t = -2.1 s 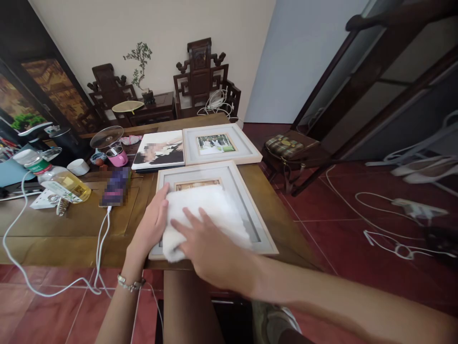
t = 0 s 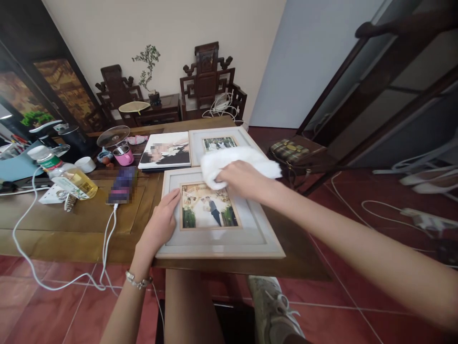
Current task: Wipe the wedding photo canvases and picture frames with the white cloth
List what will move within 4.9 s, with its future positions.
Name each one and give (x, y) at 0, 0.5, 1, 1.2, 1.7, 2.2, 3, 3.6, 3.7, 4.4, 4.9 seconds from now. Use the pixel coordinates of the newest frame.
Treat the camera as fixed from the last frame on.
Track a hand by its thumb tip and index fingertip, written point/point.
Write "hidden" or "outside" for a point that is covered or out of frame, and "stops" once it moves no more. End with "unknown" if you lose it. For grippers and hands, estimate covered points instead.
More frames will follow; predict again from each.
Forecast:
white fluffy cloth: (236, 165) (249, 177) (265, 209) (246, 170) (279, 241) (238, 167) (221, 227) (253, 183) (242, 170) (231, 205) (226, 202)
right hand: (232, 179)/(224, 187) (245, 195)/(230, 195) (272, 234)/(243, 229) (247, 191)/(228, 183) (269, 274)/(251, 273) (230, 189)/(216, 179) (211, 266)/(197, 259) (246, 203)/(229, 196) (231, 191)/(217, 184) (218, 231)/(202, 226) (214, 236)/(200, 227)

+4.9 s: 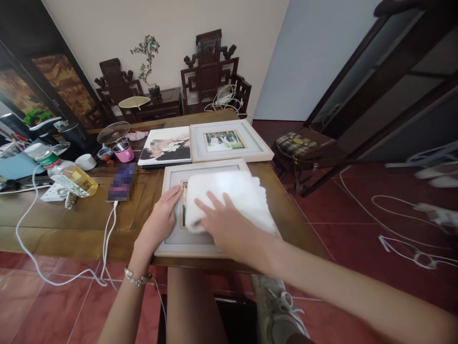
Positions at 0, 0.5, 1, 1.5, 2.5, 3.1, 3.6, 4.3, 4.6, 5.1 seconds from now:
white fluffy cloth: (228, 199) (221, 189) (225, 217) (219, 178) (273, 213) (197, 170) (220, 180) (262, 198) (268, 218) (250, 171)
right hand: (216, 234)/(200, 225) (206, 214)/(193, 209) (206, 255)/(195, 247) (205, 201)/(193, 195) (277, 239)/(251, 246) (193, 188)/(182, 192) unknown

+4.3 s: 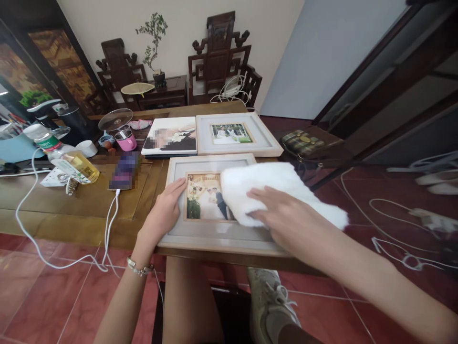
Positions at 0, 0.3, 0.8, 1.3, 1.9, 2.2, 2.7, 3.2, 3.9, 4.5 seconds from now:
white fluffy cloth: (270, 193) (277, 213) (259, 165) (279, 220) (273, 202) (266, 236) (248, 165) (253, 232) (257, 213) (234, 163)
right hand: (272, 218)/(249, 217) (283, 240)/(253, 236) (249, 183)/(237, 181) (266, 245)/(246, 246) (255, 228)/(241, 225) (254, 268)/(233, 263) (242, 189)/(223, 184) (245, 268)/(220, 262) (246, 248)/(224, 241) (222, 187)/(210, 183)

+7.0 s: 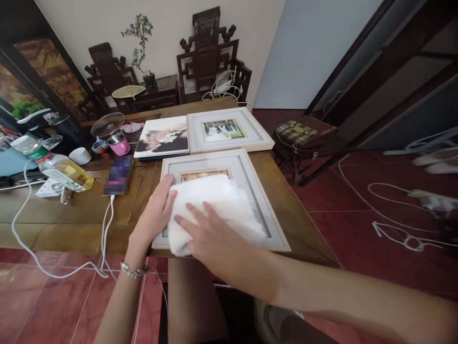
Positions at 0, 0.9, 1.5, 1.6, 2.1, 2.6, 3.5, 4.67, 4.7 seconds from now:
white fluffy cloth: (213, 210) (209, 158) (233, 160) (252, 157) (257, 159) (284, 236) (276, 230) (257, 248) (257, 250)
left hand: (172, 192)/(175, 175) (168, 201)/(183, 184) stops
right hand: (189, 245)/(184, 244) (216, 179)/(194, 172) (224, 178)/(210, 178) (245, 175)/(225, 176) (250, 175)/(232, 177) (269, 259)/(254, 265) (252, 255)/(246, 258) (262, 276)/(238, 279) (260, 277)/(236, 280)

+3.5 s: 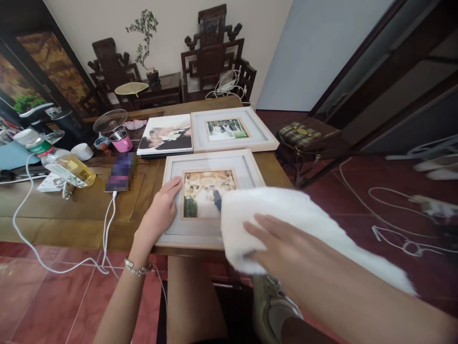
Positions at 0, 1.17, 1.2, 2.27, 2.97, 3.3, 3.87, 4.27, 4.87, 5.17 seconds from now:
white fluffy cloth: (283, 230) (263, 248) (262, 250) (255, 255) (242, 153) (255, 223) (236, 152) (234, 173) (227, 180) (227, 166)
right hand: (257, 254)/(250, 257) (267, 276)/(242, 277) (265, 277)/(240, 279) (264, 276)/(238, 287) (235, 174)/(216, 168) (255, 262)/(228, 262) (236, 174)/(213, 173) (229, 200)/(211, 198) (221, 204)/(202, 199) (219, 191)/(208, 188)

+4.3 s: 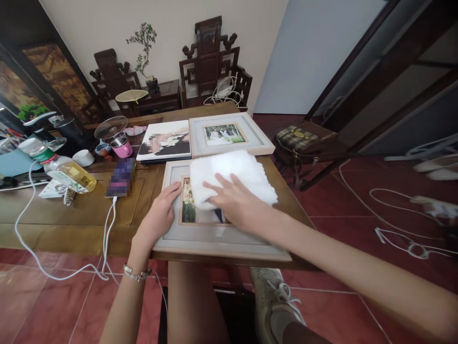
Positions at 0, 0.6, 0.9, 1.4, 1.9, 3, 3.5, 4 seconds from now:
white fluffy cloth: (231, 178) (224, 185) (224, 171) (221, 224) (217, 171) (205, 192) (259, 214) (219, 138)
left hand: (168, 204)/(185, 188) (169, 205)/(186, 189) (169, 204)/(186, 189) (169, 203)/(185, 188) (170, 203)/(186, 187) (170, 193)/(175, 176) (172, 199)/(180, 183) (169, 203)/(186, 185)
right hand: (227, 205)/(209, 202) (219, 208)/(200, 204) (217, 195)/(206, 193) (211, 257)/(196, 256) (208, 193)/(198, 192) (186, 221)/(178, 217) (247, 251)/(232, 254) (218, 167)/(195, 158)

